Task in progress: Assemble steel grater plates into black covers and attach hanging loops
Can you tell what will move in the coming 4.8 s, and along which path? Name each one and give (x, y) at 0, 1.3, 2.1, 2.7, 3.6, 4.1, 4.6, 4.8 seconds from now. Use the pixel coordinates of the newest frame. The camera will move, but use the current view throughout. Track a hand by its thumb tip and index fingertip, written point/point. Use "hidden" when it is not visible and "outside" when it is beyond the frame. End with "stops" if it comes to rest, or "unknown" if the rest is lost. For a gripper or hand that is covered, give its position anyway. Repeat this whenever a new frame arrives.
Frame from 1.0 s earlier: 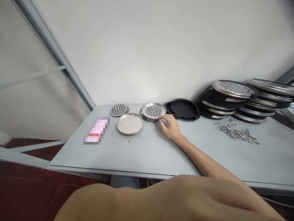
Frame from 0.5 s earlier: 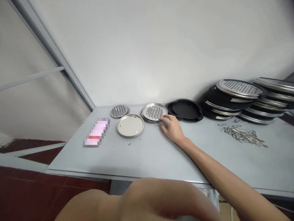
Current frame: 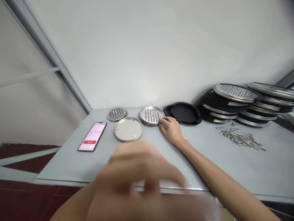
round steel tray: (128, 129) (129, 132) (136, 128) (162, 137) (153, 140) stops
round steel tray: hidden hidden (129, 134) (124, 134) (117, 137) stops
right hand: (161, 124)/(159, 122) (143, 128)/(142, 128) (148, 123)/(146, 124) (169, 127)/(170, 132) (164, 149)/(160, 128) stops

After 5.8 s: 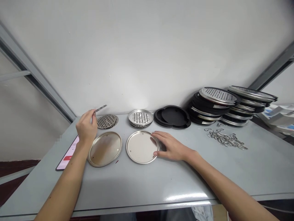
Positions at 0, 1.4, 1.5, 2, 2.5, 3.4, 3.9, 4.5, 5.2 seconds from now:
perforated steel grater disc: (98, 110) (144, 146) (144, 144) (145, 143) (145, 145) stops
left hand: (95, 115)/(98, 110) (135, 151)/(142, 148) (134, 150)/(142, 147) (136, 152)/(143, 144) (139, 158)/(143, 148) (137, 159)/(141, 144) (135, 158)/(135, 148) (134, 157)/(134, 150) (135, 157)/(138, 145)
right hand: (155, 155)/(150, 136) (155, 146)/(151, 139) (154, 151)/(150, 141) (153, 153)/(150, 140) (155, 154)/(150, 142) (156, 149)/(151, 135) (151, 154)/(144, 145) (151, 157)/(144, 149) (156, 147)/(149, 136)

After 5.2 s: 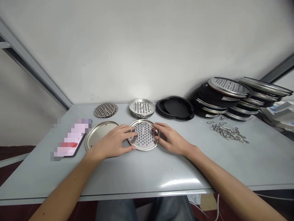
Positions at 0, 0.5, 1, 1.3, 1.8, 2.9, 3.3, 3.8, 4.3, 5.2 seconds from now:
left hand: (135, 147)/(139, 135) (136, 147)/(139, 135) (135, 144)/(138, 134) (135, 144)/(137, 135) (138, 145)/(140, 135) (140, 145)/(141, 132) (141, 146)/(141, 129) (140, 146)/(140, 130) (139, 144)/(139, 130) (139, 149)/(140, 131)
right hand: (157, 137)/(150, 126) (158, 135)/(151, 123) (156, 137)/(151, 126) (156, 138)/(150, 127) (156, 137)/(151, 124) (151, 132)/(149, 133) (152, 131)/(150, 134) (152, 130)/(151, 134) (149, 129)/(149, 133) (151, 130)/(150, 132)

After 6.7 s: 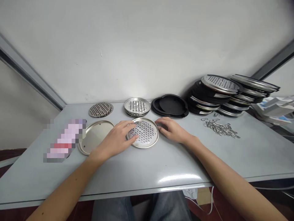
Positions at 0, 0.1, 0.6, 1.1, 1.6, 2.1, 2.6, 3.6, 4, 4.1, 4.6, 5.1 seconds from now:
round steel tray: (143, 133) (143, 133) (141, 132) (139, 133) (137, 133) (136, 133) (133, 133) (132, 134) (132, 133) (132, 133) (133, 133) (143, 137)
perforated steel grater disc: (143, 132) (143, 132) (142, 131) (140, 132) (138, 132) (137, 133) (134, 133) (133, 133) (133, 133) (133, 133) (133, 134) (143, 136)
left hand: (138, 135)/(139, 126) (143, 133)/(142, 124) (153, 136)/(149, 124) (151, 136)/(150, 127) (148, 137)/(148, 126) (145, 137)/(150, 127) (142, 137)/(147, 130) (142, 137)/(147, 129) (142, 137)/(147, 129) (143, 137)/(148, 129) (144, 137)/(147, 127) (138, 140)/(135, 124)
right hand: (159, 128)/(154, 124) (158, 128)/(154, 125) (156, 129)/(153, 124) (157, 132)/(154, 131) (154, 136)/(151, 136) (152, 137)/(148, 136) (150, 141)/(144, 139) (151, 143)/(145, 139) (151, 140)/(144, 139) (151, 141)/(144, 139) (151, 140)/(148, 138) (155, 131)/(153, 131)

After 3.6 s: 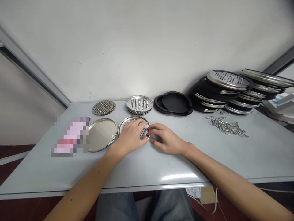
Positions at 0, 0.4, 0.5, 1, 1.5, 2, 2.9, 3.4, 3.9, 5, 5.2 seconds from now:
round steel tray: (134, 131) (134, 131) (134, 131) (135, 131) (145, 135) (145, 136) (148, 133) (147, 133) (147, 133) (147, 135) (146, 137)
perforated steel grater disc: (135, 131) (135, 131) (135, 131) (135, 132) (145, 134) (144, 135) (149, 128) (147, 125) (147, 132) (146, 134) (146, 136)
left hand: (144, 135)/(149, 127) (144, 135)/(149, 126) (145, 135)/(150, 127) (146, 135)/(149, 125) (140, 138)/(137, 122) (142, 148)/(137, 126) (142, 145)/(135, 125) (142, 146)/(136, 125) (142, 146)/(137, 125) (139, 146)/(136, 125) (139, 146)/(138, 127)
right hand: (153, 141)/(147, 136) (153, 138)/(146, 137) (153, 139)/(146, 137) (153, 138)/(150, 135) (157, 129)/(155, 129) (147, 131)/(145, 132) (153, 122)/(152, 124) (152, 122)/(150, 121) (152, 126)/(150, 128) (162, 118)/(158, 116) (162, 126)/(158, 123)

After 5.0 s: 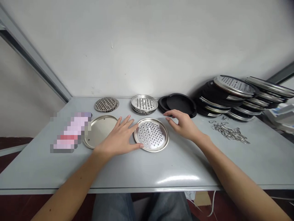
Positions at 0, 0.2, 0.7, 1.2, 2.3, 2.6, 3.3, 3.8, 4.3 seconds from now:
round steel tray: (151, 135) (150, 137) (146, 143) (146, 149) (157, 148) stops
perforated steel grater disc: (151, 134) (150, 137) (146, 143) (147, 148) (157, 147) stops
left hand: (143, 146)/(140, 125) (143, 146)/(142, 126) (157, 132)/(158, 133) (154, 134)/(154, 137) (150, 135)/(151, 129) (149, 160)/(148, 134) (148, 160)/(149, 130) (147, 167)/(150, 131) (148, 166)/(150, 133)
right hand: (167, 119)/(163, 117) (167, 127)/(163, 124) (163, 137)/(158, 129) (163, 138)/(156, 130) (165, 132)/(160, 132) (162, 138)/(157, 134) (161, 138)/(155, 132) (159, 140)/(156, 138) (158, 139)/(156, 138)

